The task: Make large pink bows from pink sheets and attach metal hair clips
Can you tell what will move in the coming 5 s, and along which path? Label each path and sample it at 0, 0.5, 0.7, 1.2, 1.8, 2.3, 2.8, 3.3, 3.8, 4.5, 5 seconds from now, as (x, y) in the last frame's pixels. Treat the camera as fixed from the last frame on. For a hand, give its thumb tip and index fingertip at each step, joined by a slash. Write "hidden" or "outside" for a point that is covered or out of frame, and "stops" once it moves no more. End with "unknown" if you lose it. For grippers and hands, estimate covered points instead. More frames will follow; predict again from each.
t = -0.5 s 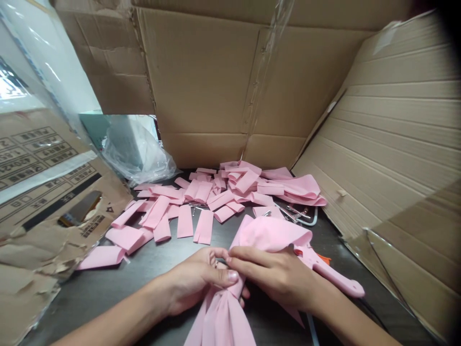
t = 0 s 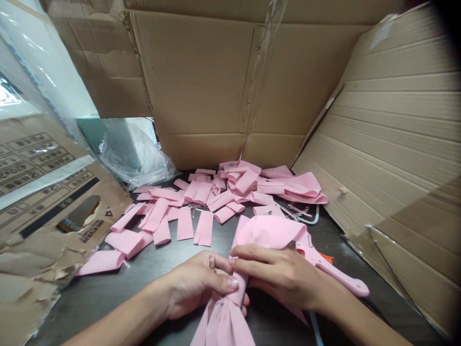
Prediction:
left hand: (242, 289)/(246, 290) (244, 295)/(248, 292) (244, 294)/(243, 283) (242, 281)/(248, 291) (239, 276)/(252, 298) (238, 280)/(248, 305) (238, 292)/(253, 305) (237, 298)/(248, 305) (233, 274)/(251, 302) (233, 280)/(244, 307) (235, 273)/(245, 298)
right hand: (249, 277)/(230, 268) (257, 281)/(226, 273) (252, 274)/(226, 272) (254, 269)/(233, 269) (254, 266)/(234, 265) (253, 271)/(236, 270) (253, 267)/(235, 266) (254, 272)/(235, 270) (253, 272)/(229, 266) (253, 278)/(230, 268) (254, 270)/(232, 264)

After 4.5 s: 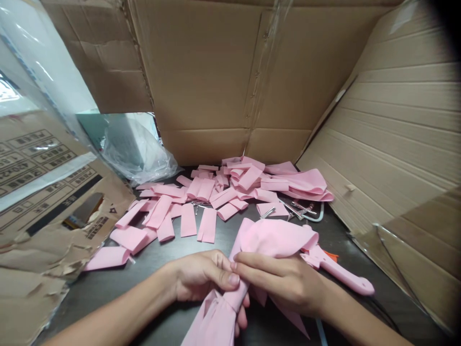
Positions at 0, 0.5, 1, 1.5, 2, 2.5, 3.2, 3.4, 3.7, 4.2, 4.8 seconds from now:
large pink bow with metal clip: (237, 292) (236, 283) (234, 283) (232, 281) (230, 270) (227, 269) (238, 266) (250, 243) (248, 250) (245, 246) (249, 251)
left hand: (238, 280)/(248, 306) (239, 273)/(249, 297) (238, 273)/(249, 299) (237, 270)/(243, 297) (239, 260)/(245, 280) (232, 261)/(239, 281) (240, 272)/(250, 269) (259, 255)/(263, 250) (257, 255)/(261, 246) (253, 255)/(252, 223) (264, 269)/(251, 234)
right hand: (257, 277)/(234, 267) (257, 268)/(236, 263) (257, 270)/(233, 263) (251, 270)/(231, 265) (252, 257)/(235, 254) (248, 259)/(229, 254) (259, 253)/(236, 243) (263, 244)/(256, 222) (261, 244)/(245, 226) (255, 237)/(257, 242) (245, 250)/(243, 240)

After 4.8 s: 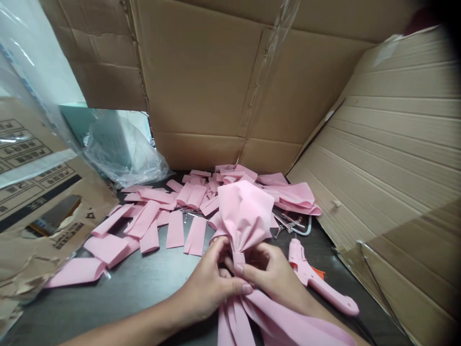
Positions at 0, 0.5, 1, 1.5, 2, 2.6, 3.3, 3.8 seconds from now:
left hand: (255, 290)/(243, 248) (255, 278)/(249, 250) (242, 258)/(238, 253) (243, 260)/(237, 256) (244, 262)/(244, 251) (246, 265)/(243, 253) (246, 267)/(241, 256) (242, 264)/(245, 253)
right hand: (235, 267)/(233, 255) (240, 266)/(241, 262) (241, 259)/(239, 260) (243, 258)/(234, 257) (242, 260)/(236, 251) (237, 257)/(242, 259) (236, 256)/(241, 258) (236, 258)/(238, 257)

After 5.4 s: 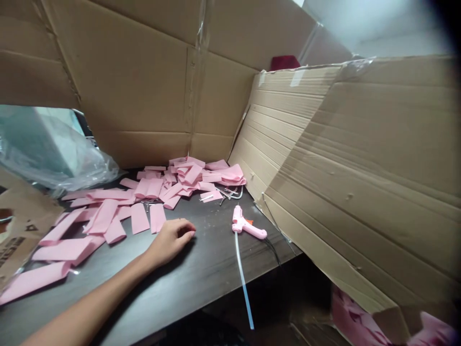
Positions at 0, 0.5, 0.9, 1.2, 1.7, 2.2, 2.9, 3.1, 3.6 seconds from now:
pink hot glue gun: (244, 225) (244, 225) (244, 225) (246, 230) (232, 223) (245, 216) (247, 220) stops
left hand: (193, 231)/(195, 234) (192, 234)/(195, 235) (192, 236)/(195, 236) (188, 238)/(192, 232) (186, 236)/(180, 228) (187, 241)/(182, 231) (180, 243)/(179, 244) (177, 242)/(177, 242) (174, 236)/(179, 234)

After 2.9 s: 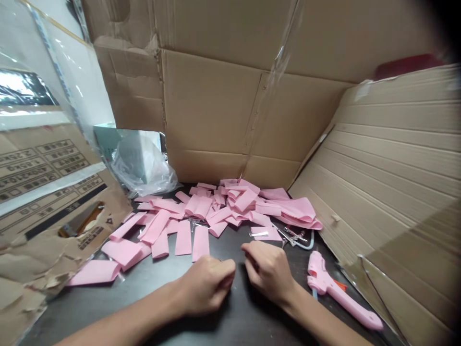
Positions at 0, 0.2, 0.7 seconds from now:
left hand: (225, 284)/(224, 286) (222, 280)/(222, 281) (219, 271)/(227, 272)
right hand: (252, 256)/(242, 254) (250, 251)/(243, 247) (256, 239)/(249, 216)

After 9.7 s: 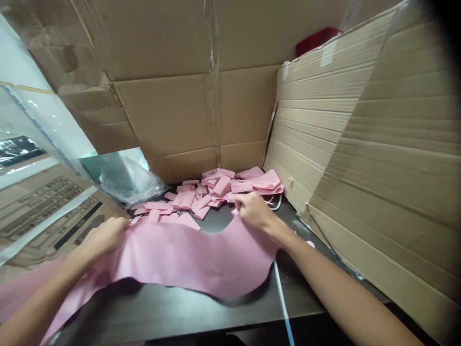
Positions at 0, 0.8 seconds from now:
pink hot glue gun: (297, 240) (282, 234)
long pink fabric sheet: (164, 256) (145, 249)
left hand: (124, 224)/(130, 229) (232, 258)/(240, 259)
right hand: (246, 208)/(239, 212) (292, 243)/(285, 240)

